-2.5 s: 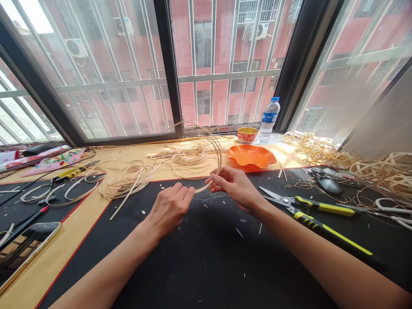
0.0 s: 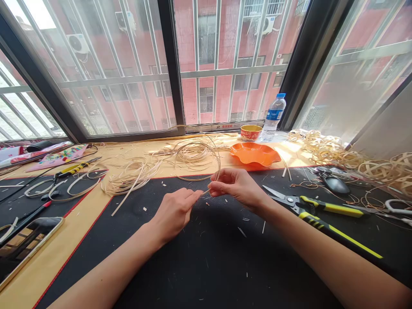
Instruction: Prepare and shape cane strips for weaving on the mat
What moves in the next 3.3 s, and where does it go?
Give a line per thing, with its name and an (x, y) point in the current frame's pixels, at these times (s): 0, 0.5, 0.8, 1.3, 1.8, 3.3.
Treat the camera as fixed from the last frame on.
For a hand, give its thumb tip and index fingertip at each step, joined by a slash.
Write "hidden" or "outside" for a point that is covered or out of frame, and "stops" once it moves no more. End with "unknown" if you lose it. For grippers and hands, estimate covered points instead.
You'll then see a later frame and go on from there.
bundle of short curved cane strips: (219, 166) (222, 167) (218, 165) (226, 163) (214, 155) (273, 140)
left hand: (191, 200)/(203, 195) (183, 201)/(199, 195) (183, 203)/(201, 195) (178, 198)/(195, 190) (177, 193)/(193, 181) (196, 197)/(208, 186)
right hand: (208, 184)/(214, 184) (212, 180)/(214, 178) (215, 170)/(216, 173) (219, 169)/(219, 171) (208, 164)/(211, 164) (274, 144)/(276, 144)

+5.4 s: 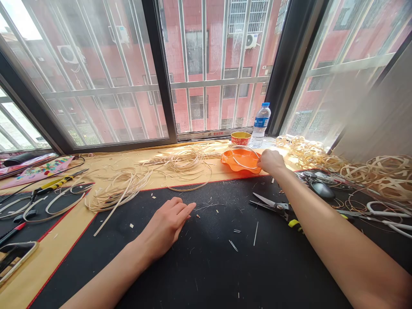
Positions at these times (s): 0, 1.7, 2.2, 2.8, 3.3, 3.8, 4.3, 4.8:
bundle of short curved cane strips: (246, 157) hidden hidden (244, 157) (245, 156) (251, 150) (256, 150) (259, 148)

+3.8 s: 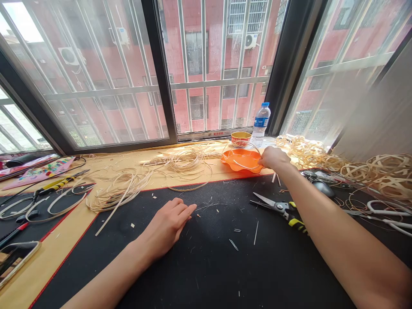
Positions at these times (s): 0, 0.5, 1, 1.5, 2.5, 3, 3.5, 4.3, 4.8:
bundle of short curved cane strips: (251, 149) (256, 149) (259, 147) (263, 149) (263, 149) (252, 149) (244, 151) (243, 154) (251, 148)
right hand: (260, 162)/(264, 159) (264, 163)/(263, 159) (265, 161)/(264, 161) (270, 160)/(265, 160) (271, 159)/(266, 159) (260, 163)/(261, 160) (252, 160)/(257, 158) (258, 166)/(258, 162) (260, 157)/(260, 157)

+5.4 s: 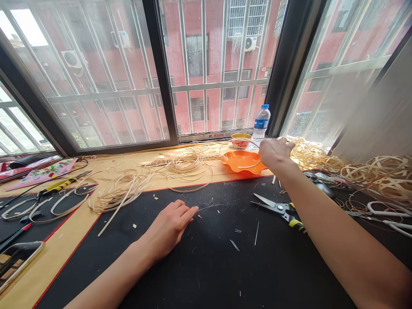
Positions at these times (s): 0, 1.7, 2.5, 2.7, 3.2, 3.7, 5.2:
bundle of short curved cane strips: (254, 144) (253, 144) (194, 185) (188, 185) (155, 185) (144, 194) hidden
left hand: (191, 217)/(201, 211) (190, 214)/(199, 206) (188, 219)/(204, 211) (184, 217)/(199, 213) (169, 198)/(176, 195) (171, 201)/(181, 197) (183, 207)/(194, 193)
right hand: (264, 152)/(261, 153) (247, 148)/(249, 150) (192, 199)/(192, 202) (186, 199)/(187, 205) (171, 203)/(174, 204) (177, 191)/(180, 197) unknown

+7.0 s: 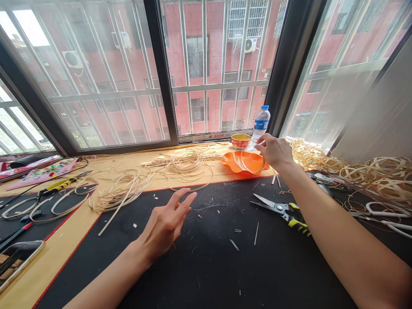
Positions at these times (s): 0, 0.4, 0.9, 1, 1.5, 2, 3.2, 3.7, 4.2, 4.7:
right hand: (256, 147)/(258, 144) (258, 149)/(254, 147) (255, 149)/(253, 146) stops

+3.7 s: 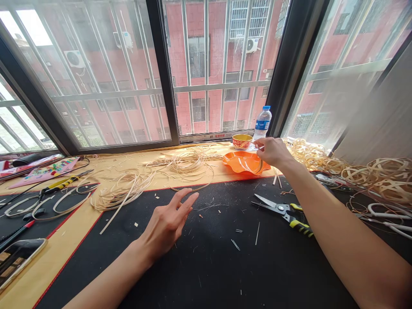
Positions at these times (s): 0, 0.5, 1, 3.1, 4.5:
right hand: (260, 151)/(253, 145) (259, 148)/(253, 142) (261, 152)/(253, 145) (258, 148)/(253, 142) (262, 145)/(266, 144)

